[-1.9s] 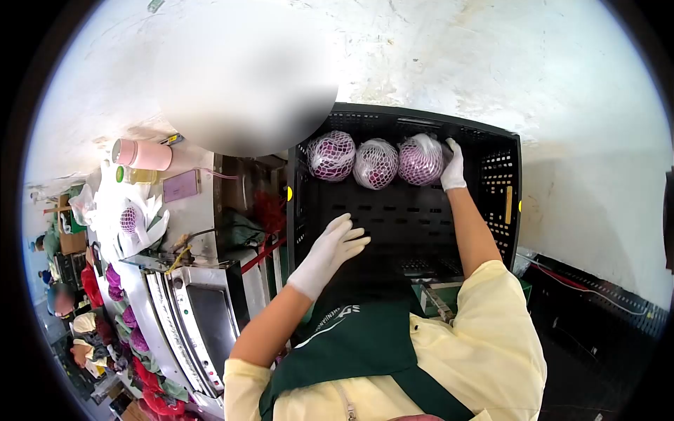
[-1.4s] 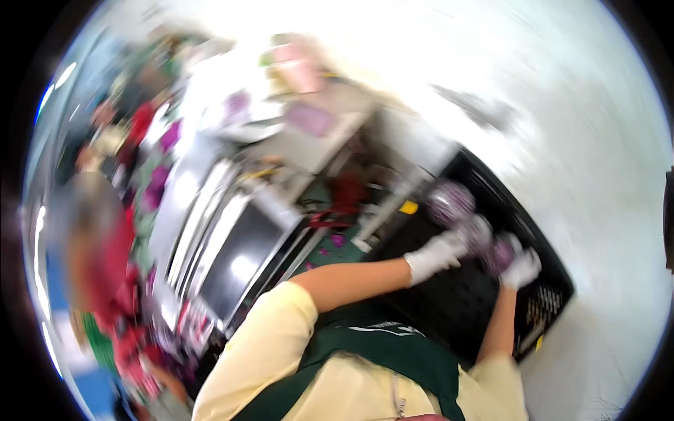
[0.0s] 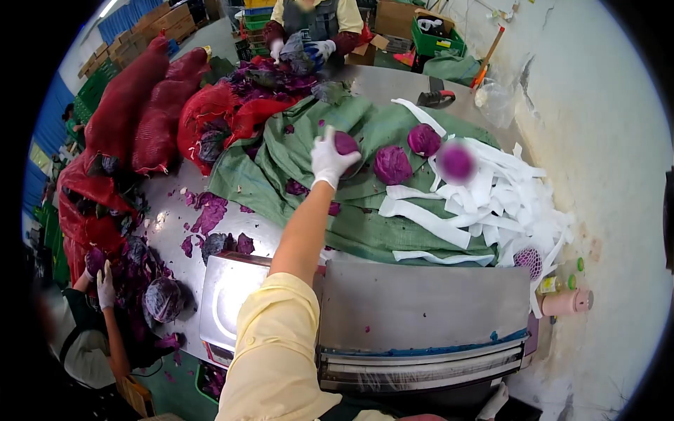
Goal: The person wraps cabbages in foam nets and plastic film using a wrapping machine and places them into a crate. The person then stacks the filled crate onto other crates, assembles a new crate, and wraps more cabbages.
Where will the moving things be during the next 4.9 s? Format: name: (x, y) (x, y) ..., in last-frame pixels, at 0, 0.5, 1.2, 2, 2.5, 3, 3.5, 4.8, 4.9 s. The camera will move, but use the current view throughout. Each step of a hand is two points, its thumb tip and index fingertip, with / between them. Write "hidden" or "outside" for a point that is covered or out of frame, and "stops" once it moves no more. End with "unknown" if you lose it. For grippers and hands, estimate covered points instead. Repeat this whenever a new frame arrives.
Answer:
red cabbage: (342, 146) (270, 236) (255, 326) (244, 336) (244, 336) (244, 336) (244, 336) outside outside
white foam net: hidden hidden hidden (539, 258) hidden outside outside outside outside
left hand: (357, 157)/(334, 129) (278, 260)/(246, 203) (282, 364)/(240, 331) outside outside outside outside (195, 390)/(218, 393) (204, 397)/(225, 406)
right hand: (503, 384)/(494, 388) (501, 392)/(493, 392) (541, 376)/(542, 372) (528, 258)/(525, 246) outside outside outside (251, 402)/(247, 398) outside

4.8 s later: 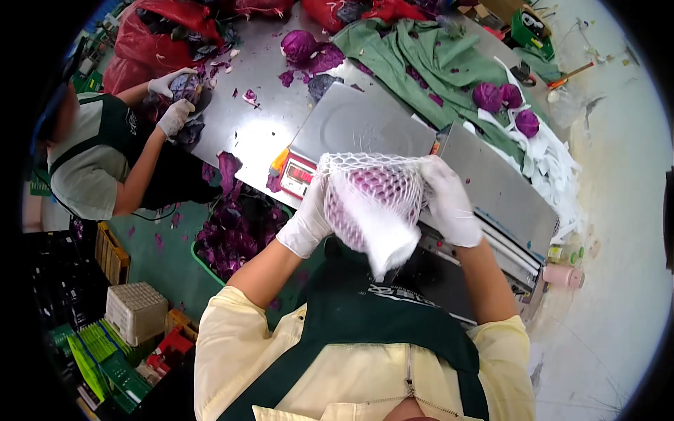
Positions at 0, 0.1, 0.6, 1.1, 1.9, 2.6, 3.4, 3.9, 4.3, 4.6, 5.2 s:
red cabbage: (369, 205) (368, 231) (487, 304) (562, 220) (581, 225) (581, 225) (537, 311) (525, 326) (490, 330) (490, 330) (521, 365)
white foam net: (376, 207) (374, 236) (492, 309) (565, 225) (581, 227) (581, 227) (537, 311) (525, 326) (490, 330) (490, 330) (521, 365)
clear plastic film sheet: hidden hidden hidden hidden (565, 252) (628, 270) (553, 308) (528, 329) (489, 332) (493, 332) (523, 366)
left hand: (325, 157)/(368, 159) (327, 172)/(366, 179) (471, 249)/(476, 230) (553, 181)/(553, 186) (502, 197)/(521, 189) (602, 225)/(598, 203) (547, 286)/(529, 307) (490, 318)/(485, 324) (454, 317)/(454, 323) (492, 319)/(486, 321) (519, 320)/(507, 338)
right hand: (423, 166)/(413, 165) (436, 192)/(425, 196) (511, 276)/(489, 269) (577, 201)/(558, 192) (567, 253)/(574, 239) (611, 256)/(612, 252) (545, 309)/(521, 299) (521, 340)/(514, 336) (498, 333)/(494, 339) (490, 317)/(486, 310) (529, 362)/(525, 348)

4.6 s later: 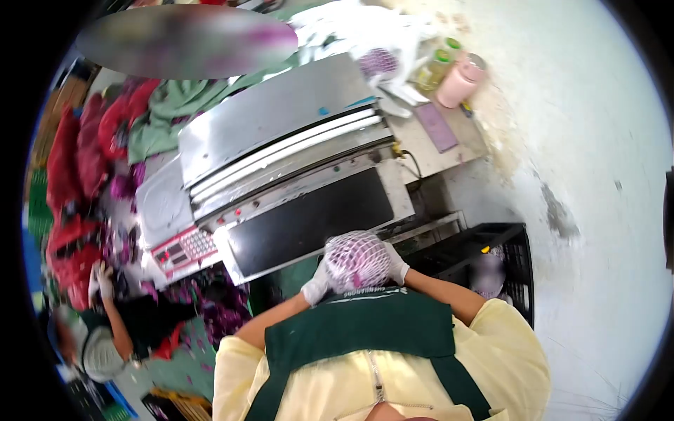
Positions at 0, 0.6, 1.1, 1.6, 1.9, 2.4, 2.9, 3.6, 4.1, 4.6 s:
red cabbage: (356, 262) (370, 294) (524, 333) (520, 323) (508, 326) hidden hidden hidden hidden hidden
red cabbage: (224, 70) (224, 70) (224, 70) (224, 70) (224, 70) (223, 65) (204, 73) (151, 216) (160, 223) (162, 233)
white foam net: (356, 262) (370, 294) (524, 333) (520, 323) (508, 326) hidden hidden hidden hidden hidden
white foam net: hidden hidden hidden hidden hidden hidden hidden (277, 71) (236, 56) (228, 216)
clear plastic film sheet: (356, 262) (371, 295) (524, 333) (520, 323) (508, 326) hidden hidden hidden hidden hidden
left hand: (350, 248)/(363, 250) (323, 241)/(366, 260) (519, 294)/(507, 286) (461, 293)/(459, 274) (323, 232)/(332, 200) (230, 63)/(205, 54) (204, 62)/(191, 60) (150, 222)/(116, 200) (153, 227)/(131, 216) (198, 200)/(197, 188)
right hand: (366, 242)/(356, 239) (412, 270)/(396, 253) (530, 343)/(528, 327) (524, 317)/(526, 316) (447, 205)/(449, 190) (394, 165)/(392, 180) (403, 173)/(399, 185) (271, 77)/(272, 75) (242, 56)/(241, 50) (231, 211)/(243, 205)

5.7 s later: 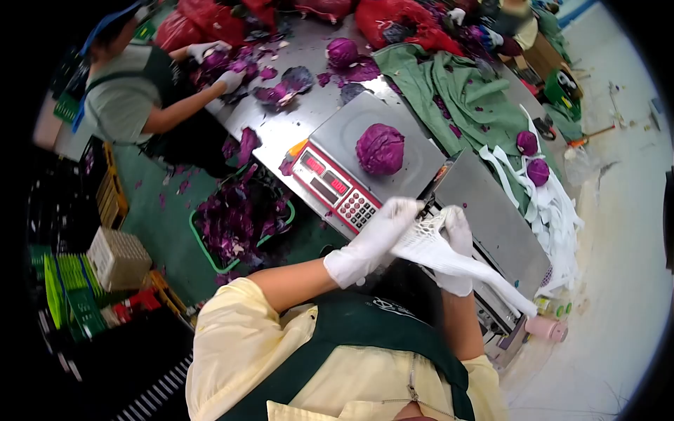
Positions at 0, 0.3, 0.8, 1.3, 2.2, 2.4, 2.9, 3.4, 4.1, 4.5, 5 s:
red cabbage: (380, 149) (380, 149) (370, 166) (396, 297) (536, 279) (532, 231) (522, 226) (522, 226) (522, 226) (525, 250) (463, 317)
white foam net: (448, 256) (385, 164) (380, 163) (393, 306) (530, 279) (529, 234) (521, 227) (521, 227) (521, 227) (524, 250) (462, 316)
clear plastic film sheet: hidden hidden hidden hidden hidden hidden (517, 267) (519, 280) (575, 252) (550, 258) (484, 317)
left hand: (413, 205)/(420, 205) (356, 123)/(355, 118) (355, 132)/(367, 139) (398, 220)/(423, 255) (553, 262)/(552, 247) (554, 221)/(550, 221) (500, 210)/(520, 203) (496, 243)/(501, 242) (567, 225)/(574, 199) (556, 256)/(552, 224) (495, 308)/(481, 322)
right hand: (445, 214)/(441, 216) (406, 161)/(402, 159) (397, 142)/(388, 141) (440, 340)/(417, 331) (575, 285)/(562, 270) (565, 227)/(551, 221) (555, 283)/(564, 268) (543, 304)/(546, 297) (596, 268)/(595, 264) (551, 274)/(559, 244) (489, 337)/(476, 335)

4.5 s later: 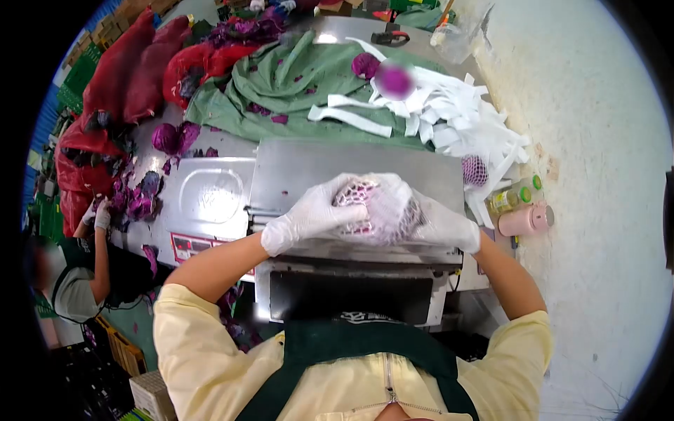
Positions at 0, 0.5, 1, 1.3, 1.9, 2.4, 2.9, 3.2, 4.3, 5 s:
red cabbage: (377, 208) (374, 310) (372, 313) (361, 324) (319, 362) (390, 342) (465, 367) (446, 383) hidden hidden
red cabbage: (165, 138) (165, 138) (165, 138) (165, 138) (165, 138) (165, 138) (165, 138) (165, 138) (160, 148) (203, 189)
white foam net: (377, 208) (374, 309) (371, 312) (361, 323) (318, 362) (389, 342) (465, 366) (446, 383) hidden hidden
clear plastic film sheet: (377, 213) (369, 311) (378, 329) (366, 331) (335, 381) (412, 374) (473, 378) (444, 391) hidden hidden
left hand: (367, 211)/(360, 168) (356, 306)/(371, 317) (308, 310)/(314, 325) (337, 323)/(341, 327) (346, 326)/(367, 332) (399, 339)/(416, 336) (440, 387)/(441, 375) (327, 399)/(332, 380) (160, 145)/(142, 144) (190, 210)/(203, 172)
right hand: (401, 226)/(392, 179) (400, 324)/(387, 326) (445, 321)/(438, 333) (395, 331)/(391, 334) (340, 361)/(319, 372) (415, 379)/(438, 349) (473, 376)/(484, 372) (454, 380)/(471, 376) (419, 286)/(431, 290) (407, 301)/(422, 293)

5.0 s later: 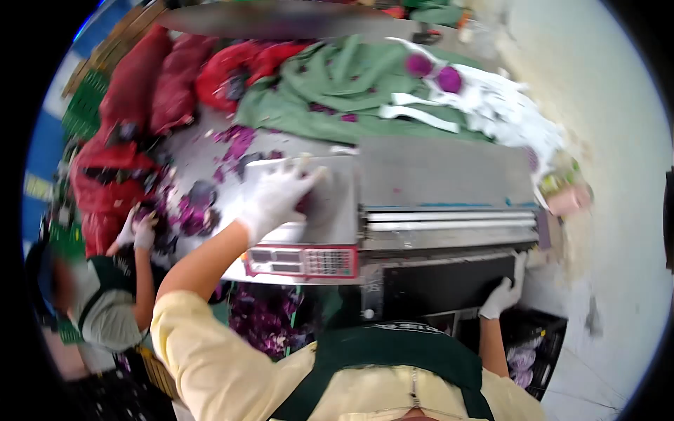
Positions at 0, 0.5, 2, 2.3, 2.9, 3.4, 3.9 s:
red cabbage: (298, 194) (294, 182) (288, 224) (288, 224) (288, 224) (286, 227) (298, 332)
white foam net: hidden hidden (517, 320) (473, 368) (330, 294) (276, 215) (295, 334)
left hand: (299, 217)/(320, 171) (305, 166)/(286, 138) (498, 297)/(490, 286) (440, 324)/(437, 314) (304, 292)/(303, 282) (258, 232)/(257, 233) (252, 290)/(287, 289)
right hand: (507, 280)/(516, 271) (567, 216)/(569, 209) (500, 305)/(497, 297) (447, 328)/(432, 301) (316, 249)/(312, 240) (291, 206)/(291, 208) (315, 311)/(312, 331)

